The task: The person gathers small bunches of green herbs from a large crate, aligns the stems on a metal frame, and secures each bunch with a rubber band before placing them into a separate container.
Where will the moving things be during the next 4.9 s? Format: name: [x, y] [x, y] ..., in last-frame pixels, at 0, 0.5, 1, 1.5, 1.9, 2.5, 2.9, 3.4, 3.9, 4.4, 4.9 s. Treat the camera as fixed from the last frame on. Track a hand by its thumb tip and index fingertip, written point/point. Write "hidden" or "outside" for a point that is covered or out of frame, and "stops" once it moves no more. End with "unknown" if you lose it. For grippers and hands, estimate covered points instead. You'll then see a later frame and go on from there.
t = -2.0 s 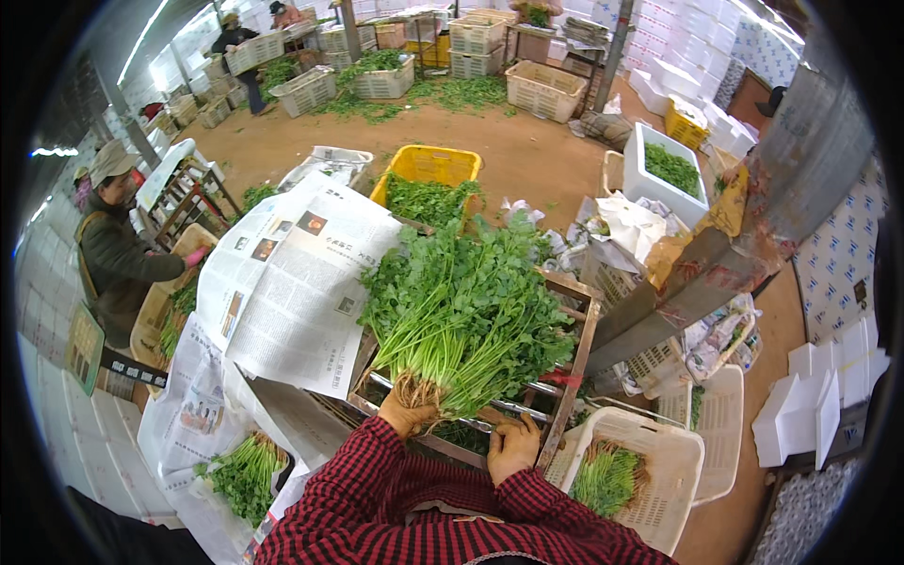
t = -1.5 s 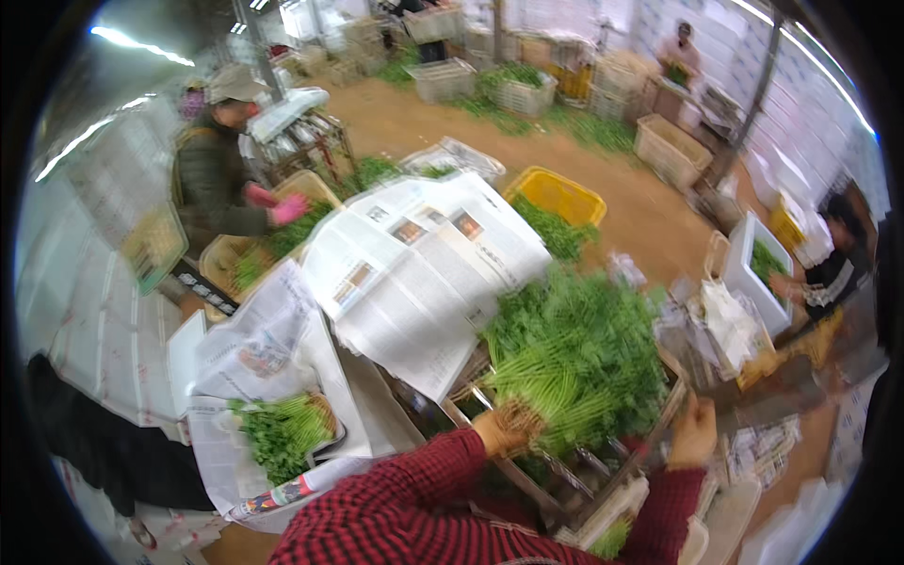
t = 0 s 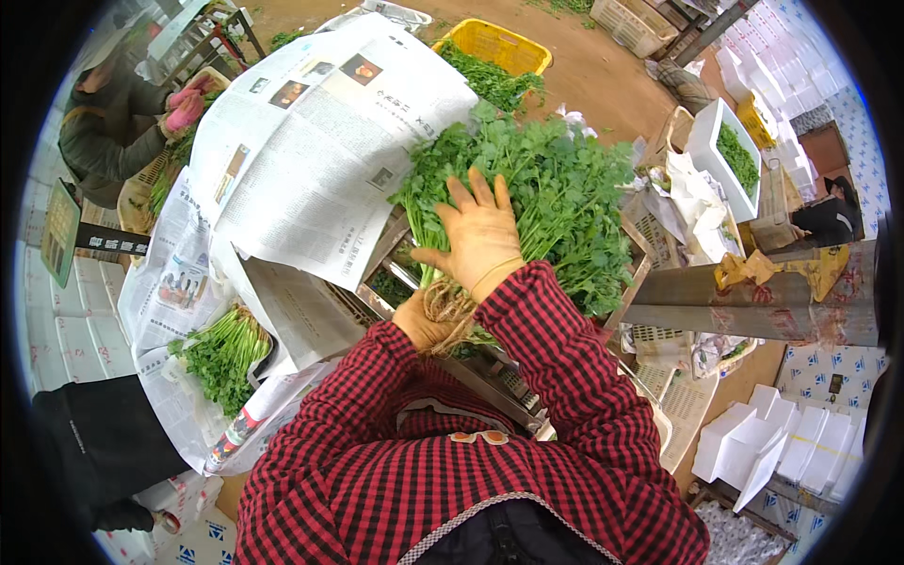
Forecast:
left hand: [452, 301]/[454, 284] [470, 327]/[463, 294] [473, 335]/[453, 295] [469, 336]/[454, 294] [474, 333]/[459, 293] [474, 327]/[457, 293] [471, 327]/[462, 293] [450, 293]/[466, 285] [461, 316]/[458, 285] [440, 293]/[438, 271] [418, 307]/[424, 268]
right hand: [429, 250]/[449, 214] [442, 358]/[442, 344] [505, 243]/[530, 219] [485, 294]/[503, 271] [468, 322]/[464, 318] [456, 313]/[449, 290] [409, 390]/[392, 383] [442, 324]/[446, 277] [504, 333]/[513, 327] [491, 327]/[500, 329] [498, 322]/[504, 319]

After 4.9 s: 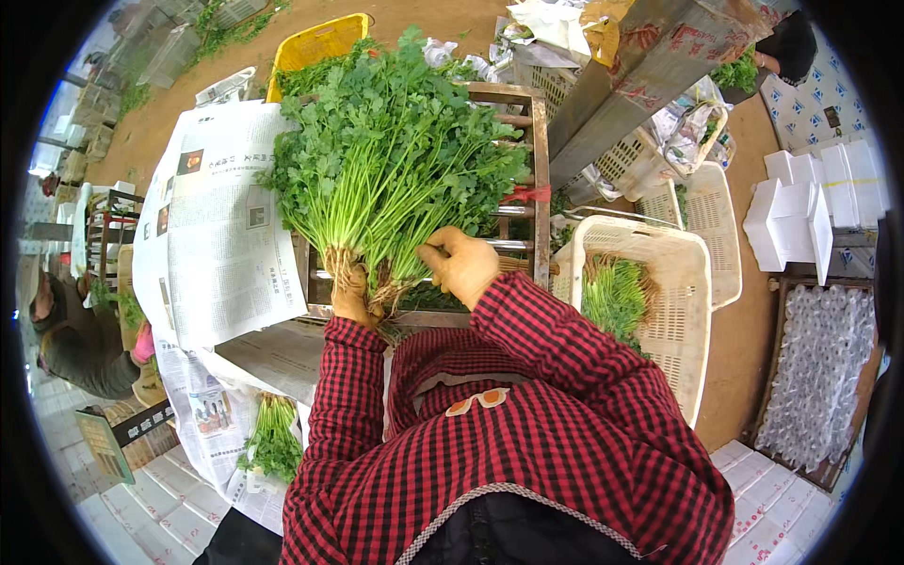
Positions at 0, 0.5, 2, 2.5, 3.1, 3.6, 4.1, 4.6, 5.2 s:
large bunch of cilantro with roots: [388, 177] [388, 177] [368, 189] [372, 191] [382, 194] [391, 189] [394, 191] [390, 187] [388, 197]
left hand: [379, 291]/[358, 256] [372, 289]/[363, 264] [364, 249]/[328, 212] [369, 239]/[345, 204] [357, 235]/[346, 204] [390, 233]/[387, 194] [422, 225]/[433, 206] [406, 221]/[421, 197] [330, 262]/[356, 206]
right hand: [424, 255]/[435, 248] [428, 274]/[435, 279] [402, 221]/[381, 193] [399, 255]/[381, 226] [415, 303]/[416, 304] [458, 277]/[469, 270] [474, 351]/[474, 347] [465, 336]/[471, 332] [472, 234]/[419, 205]

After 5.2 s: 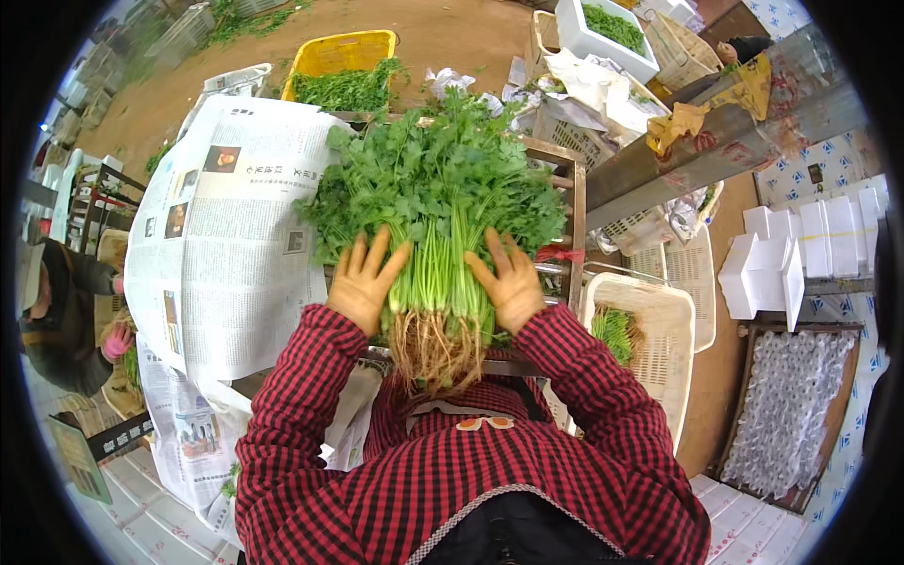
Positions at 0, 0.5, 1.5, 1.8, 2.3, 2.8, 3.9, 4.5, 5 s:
large bunch of cilantro with roots: [438, 237] [441, 222] [463, 267] [459, 265] [465, 234] [466, 252] [451, 258] [454, 249] [494, 250]
left hand: [364, 294]/[405, 241] [394, 298]/[424, 210] [420, 285]/[394, 244] [391, 284]/[363, 243] [500, 322]/[505, 267] [506, 322]/[500, 275] [520, 324]/[542, 283] [514, 325]/[523, 278] [497, 306]/[486, 264]
right hand: [511, 284]/[470, 251] [505, 260]/[470, 218] [495, 291]/[514, 270] [511, 290]/[534, 270] [514, 247]/[515, 224] [503, 256]/[508, 241] [539, 167]/[538, 146] [540, 169]/[537, 170] [537, 275]/[562, 236]

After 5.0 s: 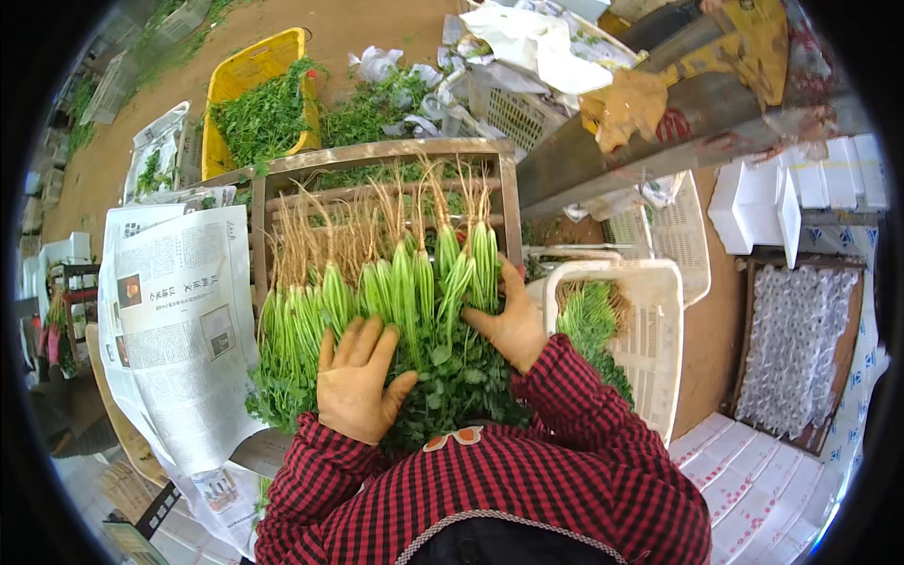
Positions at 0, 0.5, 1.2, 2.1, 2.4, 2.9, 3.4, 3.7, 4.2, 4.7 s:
large bunch of cilantro with roots: [395, 318] [414, 311] [416, 305] [392, 308] [387, 309] [387, 309] [396, 322] [395, 326] [391, 327] [386, 325]
left hand: [414, 375]/[394, 329] [423, 365]/[411, 318] [476, 384]/[489, 335] [508, 380]/[519, 338] [507, 378]/[516, 341] [509, 378]/[523, 337] [412, 373]/[404, 325] [377, 371]/[370, 336] stops
right hand: [466, 313]/[495, 253] [475, 308]/[496, 256] [496, 272]/[498, 272] [467, 210]/[477, 194] [487, 166]/[494, 170] [472, 153]/[490, 108] [444, 268]/[434, 229] [457, 295]/[457, 272] [431, 235]/[430, 234] [410, 217]/[412, 212]

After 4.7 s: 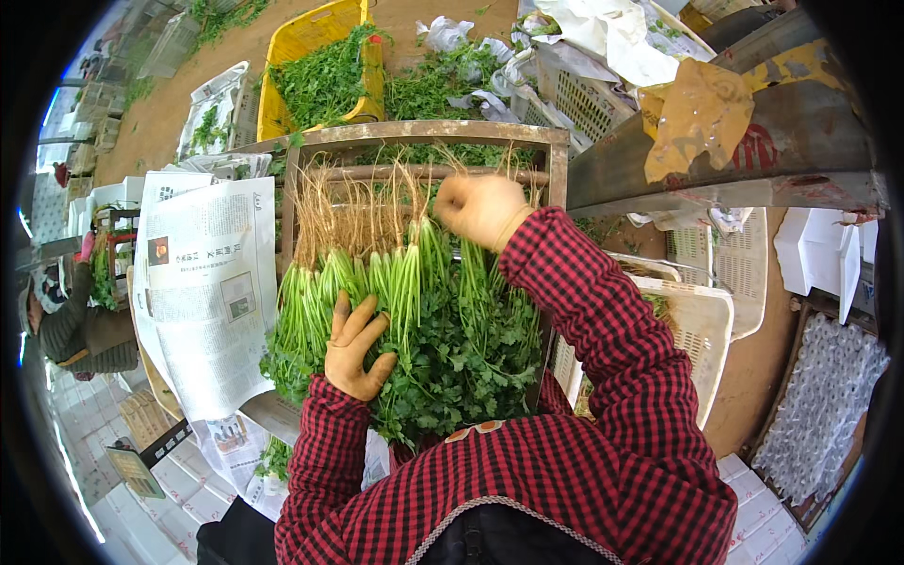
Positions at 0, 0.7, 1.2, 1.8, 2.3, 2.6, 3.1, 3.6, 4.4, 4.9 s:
large bunch of cilantro with roots: [404, 311] [403, 308] [398, 308] [398, 303] [394, 309] [392, 310] [378, 310] [381, 313] [371, 311] [378, 307]
left hand: [389, 356]/[383, 318] [393, 353]/[387, 314] [394, 351]/[389, 312] [434, 355]/[412, 292] [427, 355]/[392, 292] [391, 345]/[352, 290] [424, 353]/[375, 287] [374, 345]/[348, 282] [350, 343]/[360, 300] [385, 354]/[365, 296]
right hand: [441, 203]/[446, 197] [472, 144]/[469, 141] [442, 220]/[447, 218] [457, 218]/[458, 227] [420, 271]/[409, 190] [418, 256]/[412, 206] [377, 224]/[381, 168] [430, 338]/[444, 312] [421, 143]/[432, 126] [435, 358]/[431, 306]

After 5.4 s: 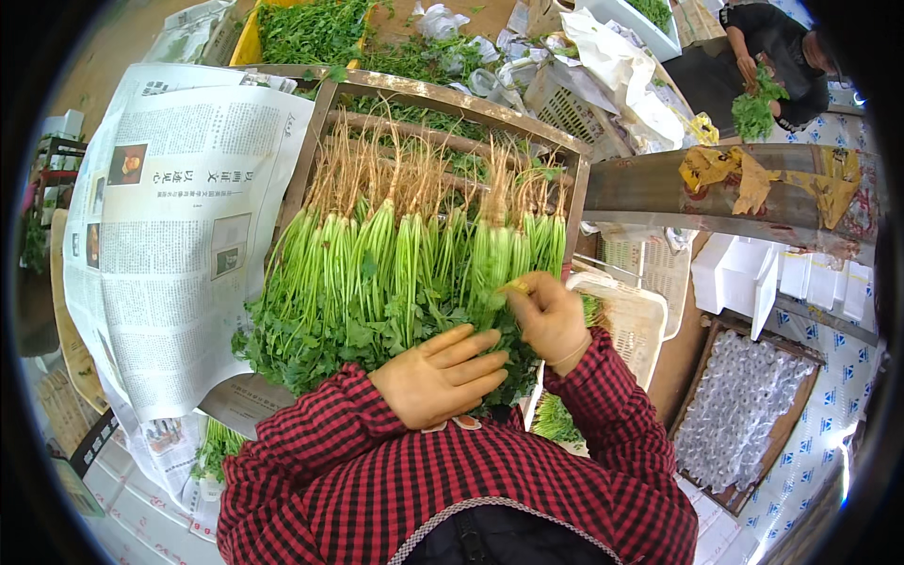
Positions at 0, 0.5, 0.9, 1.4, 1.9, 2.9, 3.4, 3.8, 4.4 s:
left hand: [473, 402]/[498, 372] [485, 402]/[511, 365] [485, 399]/[511, 362] [491, 399]/[518, 367] [511, 352]/[520, 290] [502, 373]/[523, 315] [439, 397]/[459, 341] [445, 387]/[461, 336] [444, 385]/[455, 336]
right hand: [509, 292]/[511, 293] [572, 94]/[567, 80] [488, 250]/[490, 188] [494, 270]/[490, 237] [562, 382]/[562, 354] [488, 247]/[478, 230] [477, 260]/[476, 263] [532, 117]/[499, 126] [443, 255]/[449, 213]

